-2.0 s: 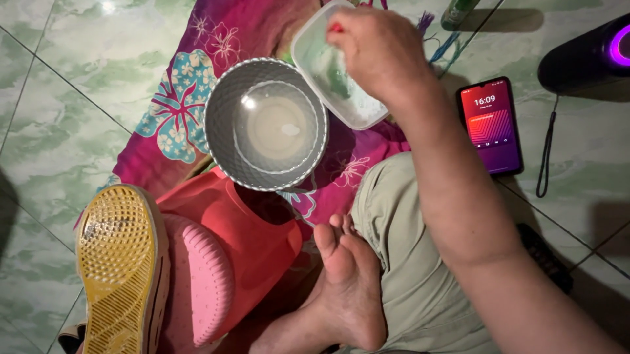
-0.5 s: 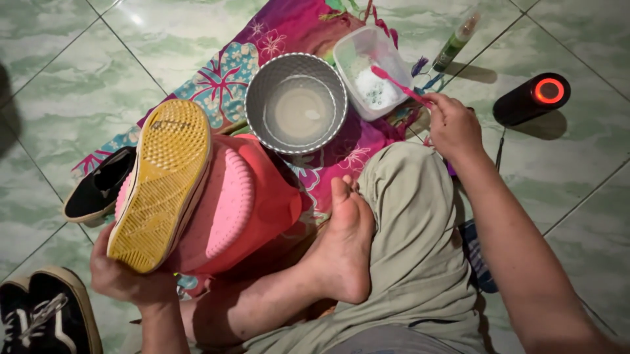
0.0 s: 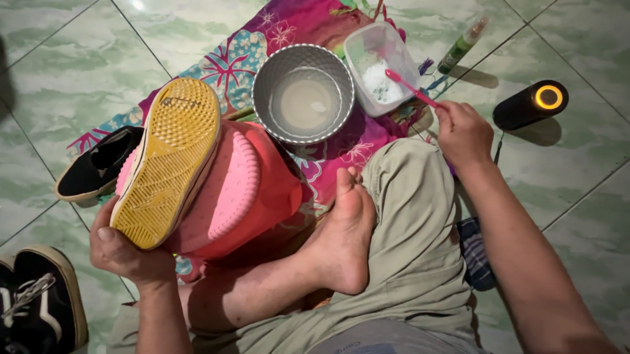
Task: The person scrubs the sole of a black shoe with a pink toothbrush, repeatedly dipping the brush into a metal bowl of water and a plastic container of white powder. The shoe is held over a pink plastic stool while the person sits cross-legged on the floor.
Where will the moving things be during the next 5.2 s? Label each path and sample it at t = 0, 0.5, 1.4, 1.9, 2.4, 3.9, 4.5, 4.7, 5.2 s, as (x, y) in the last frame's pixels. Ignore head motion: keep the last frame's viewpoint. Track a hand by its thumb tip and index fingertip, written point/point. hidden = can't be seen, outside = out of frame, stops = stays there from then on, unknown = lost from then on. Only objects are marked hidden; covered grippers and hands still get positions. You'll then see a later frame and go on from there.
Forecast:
black shoe with yellow rubber sole: (169, 162) (172, 165) (163, 168) (153, 174) (155, 172) (164, 168) (162, 167) (162, 167) (168, 166)
pink toothbrush: (414, 90) (421, 96) (250, 201) (183, 226) (194, 230) (174, 233) (197, 235) (195, 235) (204, 217)
left hand: (312, 234)/(279, 179) (117, 229)/(125, 197) (108, 231)/(125, 199) (102, 232)/(118, 200) (105, 232)/(119, 199) (105, 231)/(121, 200) (102, 232)/(119, 199) (101, 232)/(119, 200) (108, 228)/(122, 197)
right hand: (438, 108)/(440, 103) (446, 111)/(445, 106) (288, 225)/(264, 208) (228, 238)/(199, 230) (242, 241)/(212, 232) (219, 252)/(193, 241) (231, 249)/(209, 238) (233, 244)/(213, 232) (239, 229)/(220, 216)

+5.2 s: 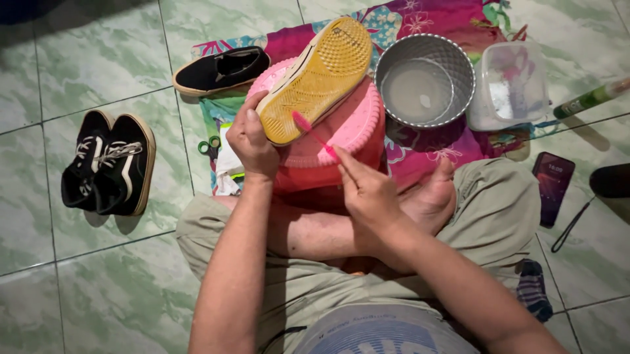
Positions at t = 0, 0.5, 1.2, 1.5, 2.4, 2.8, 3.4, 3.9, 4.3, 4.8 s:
pink toothbrush: (321, 141) (314, 133) (301, 151) (288, 129) (310, 112) (308, 100) (316, 104) (322, 84) (335, 84) (322, 113)
right hand: (343, 166)/(335, 146) (341, 170)/(324, 146) (322, 188)/(302, 159) (314, 172)/(295, 141) (333, 162)/(314, 139) (329, 145)/(311, 111) (334, 152)/(319, 117) (337, 129)/(325, 95) (346, 128)/(337, 96) (341, 157)/(327, 121)

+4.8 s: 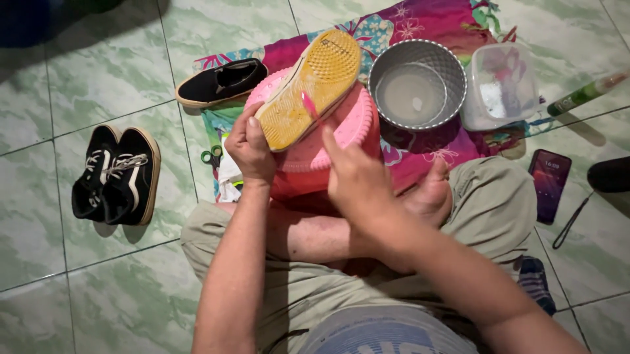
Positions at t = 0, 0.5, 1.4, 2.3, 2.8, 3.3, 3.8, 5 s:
pink toothbrush: (317, 118) (329, 127) (355, 105) (318, 142) (317, 150) (303, 163) (292, 159) (281, 130)
right hand: (337, 159)/(321, 125) (347, 167)/(333, 134) (366, 142)/(359, 115) (340, 178)/(325, 153) (336, 187)/(321, 161) (324, 203)/(308, 171) (314, 202)/(296, 168) (309, 173)/(287, 142)

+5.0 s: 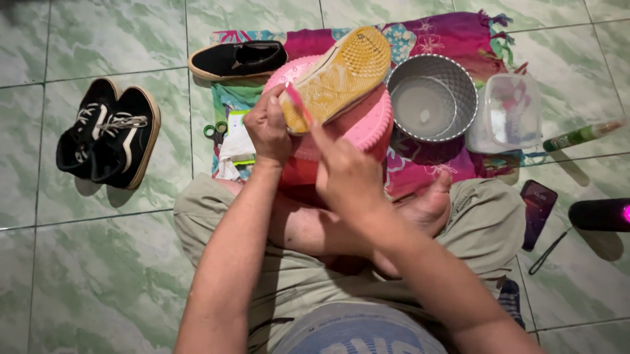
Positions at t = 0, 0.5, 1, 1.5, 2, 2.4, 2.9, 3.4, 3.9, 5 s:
pink toothbrush: (306, 113) (313, 98) (312, 129) (304, 146) (318, 143) (320, 147) (345, 74) (357, 86) (359, 84) (360, 81)
right hand: (325, 161)/(310, 126) (329, 149)/(316, 115) (328, 175)/(313, 138) (323, 188)/(309, 154) (336, 187)/(322, 156) (339, 187)/(324, 155) (353, 120)/(346, 85) (367, 128)/(357, 94) (375, 121)/(361, 91) (377, 116)/(362, 96)

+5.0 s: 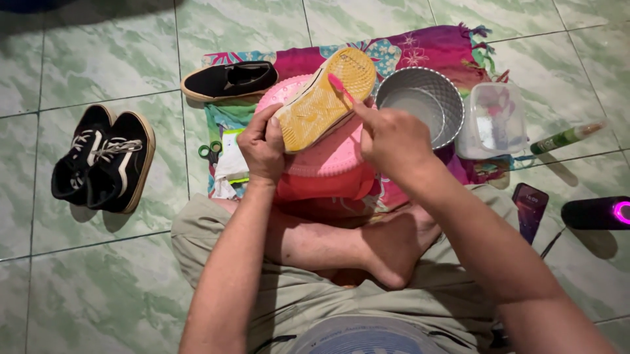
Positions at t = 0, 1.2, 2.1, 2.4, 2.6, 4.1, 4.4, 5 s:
pink toothbrush: (348, 94) (383, 71) (376, 70) (368, 58) (336, 101) (376, 100) (371, 105) (352, 98)
right hand: (366, 127)/(351, 109) (393, 97)/(383, 81) (390, 94)/(374, 81) (388, 83)/(367, 71) (354, 127)/(337, 111) (386, 134)/(379, 112) (383, 140)/(376, 118) (366, 135)/(355, 110)

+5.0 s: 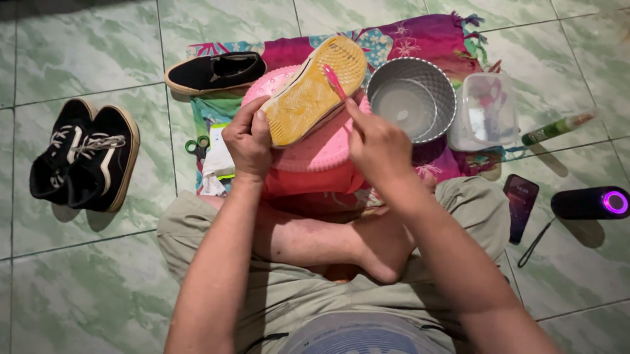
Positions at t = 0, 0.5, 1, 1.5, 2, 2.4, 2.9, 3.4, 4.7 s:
pink toothbrush: (341, 91) (338, 119) (325, 120) (330, 122) (339, 125) (317, 87) (324, 81) (317, 87) (323, 132)
right hand: (356, 129)/(344, 104) (354, 156)/(342, 129) (344, 155)/(329, 127) (346, 160)/(334, 129) (352, 164)/(341, 138) (334, 130)/(322, 102) (338, 121)/(327, 94) (334, 123)/(321, 100) (334, 171)/(324, 144)

